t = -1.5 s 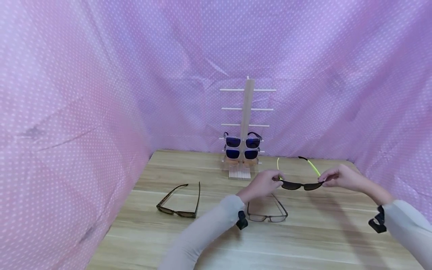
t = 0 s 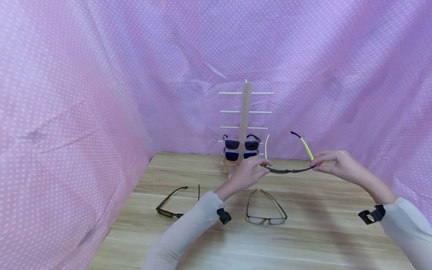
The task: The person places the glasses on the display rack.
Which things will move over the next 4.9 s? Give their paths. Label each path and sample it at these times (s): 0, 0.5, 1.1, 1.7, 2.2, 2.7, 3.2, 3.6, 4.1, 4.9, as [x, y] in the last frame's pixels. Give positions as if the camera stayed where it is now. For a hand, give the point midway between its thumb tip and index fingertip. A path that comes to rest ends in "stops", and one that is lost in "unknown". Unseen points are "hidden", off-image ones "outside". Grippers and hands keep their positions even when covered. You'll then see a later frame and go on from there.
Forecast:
black sunglasses with yellow-green arms: [291, 171] [279, 168] [262, 164] [250, 154] [246, 145] [244, 140] [243, 135] [243, 132] stops
left hand: [270, 169] [259, 169] [243, 164] [230, 153] [227, 141] [225, 135] [224, 130] [223, 127] stops
right hand: [314, 169] [301, 164] [284, 160] [270, 151] [267, 143] [263, 138] [262, 133] [261, 130] stops

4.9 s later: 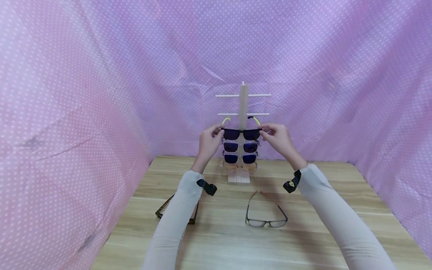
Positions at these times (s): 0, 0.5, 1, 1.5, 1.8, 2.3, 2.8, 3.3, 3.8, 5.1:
left hand: [222, 128] [222, 127] [222, 127] [222, 126] [222, 126] [222, 128] [223, 140] [233, 161] [243, 186] [248, 217]
right hand: [259, 129] [259, 128] [260, 128] [260, 128] [260, 128] [260, 128] [264, 142] [266, 164] [271, 185] [284, 215]

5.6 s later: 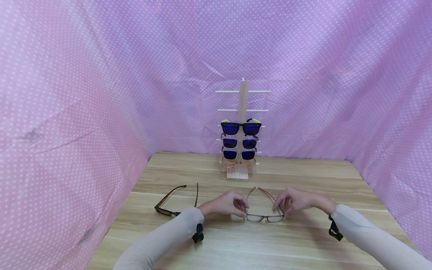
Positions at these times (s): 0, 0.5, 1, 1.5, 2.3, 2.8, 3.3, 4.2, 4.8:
thin-framed clear eyeglasses: [265, 218] [264, 218] [264, 217] [265, 216] [275, 208] [282, 197] [285, 184] [279, 168] [272, 161]
left hand: [246, 215] [247, 217] [247, 217] [247, 217] [257, 208] [264, 198] [265, 185] [257, 170] [248, 163]
right hand: [281, 215] [281, 218] [282, 218] [283, 218] [295, 209] [303, 198] [306, 185] [301, 166] [294, 159]

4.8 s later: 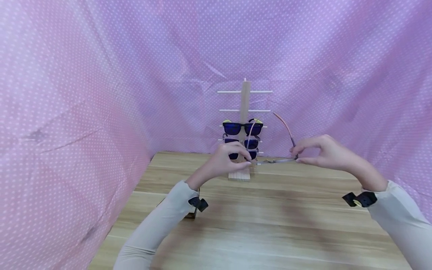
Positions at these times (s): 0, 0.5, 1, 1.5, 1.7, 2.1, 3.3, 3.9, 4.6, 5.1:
thin-framed clear eyeglasses: [273, 161] [262, 153] [252, 150] [248, 143] [245, 140] [244, 136] [244, 122] [244, 120] [244, 117] [244, 115]
left hand: [250, 164] [239, 157] [230, 151] [227, 144] [225, 140] [224, 134] [225, 117] [225, 116] [225, 113] [225, 112]
right hand: [296, 160] [283, 150] [272, 145] [268, 141] [266, 137] [265, 133] [265, 119] [265, 118] [263, 115] [262, 113]

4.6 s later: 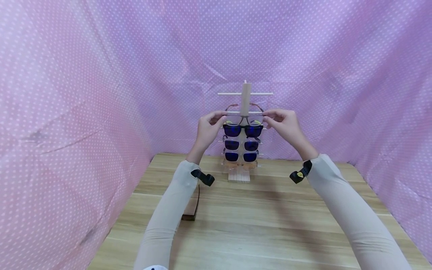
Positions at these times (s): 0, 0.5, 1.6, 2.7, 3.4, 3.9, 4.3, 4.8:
left hand: [225, 115] [225, 113] [226, 110] [224, 109] [219, 110] [211, 118] [203, 131] [188, 149]
right hand: [264, 116] [263, 114] [264, 112] [265, 111] [266, 111] [270, 118] [265, 129] [247, 149]

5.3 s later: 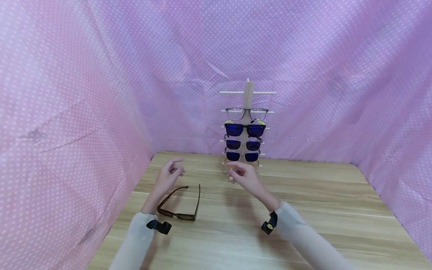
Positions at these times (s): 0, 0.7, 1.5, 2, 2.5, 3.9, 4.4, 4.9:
brown-framed sunglasses: [175, 215] [175, 215] [175, 215] [179, 218] [182, 218] [194, 211] [198, 207] [198, 206]
left hand: [181, 164] [169, 188] [165, 203] [163, 208] [160, 212] [168, 209] [170, 205] [170, 202]
right hand: [227, 170] [206, 196] [195, 212] [194, 214] [194, 214] [202, 211] [203, 208] [203, 207]

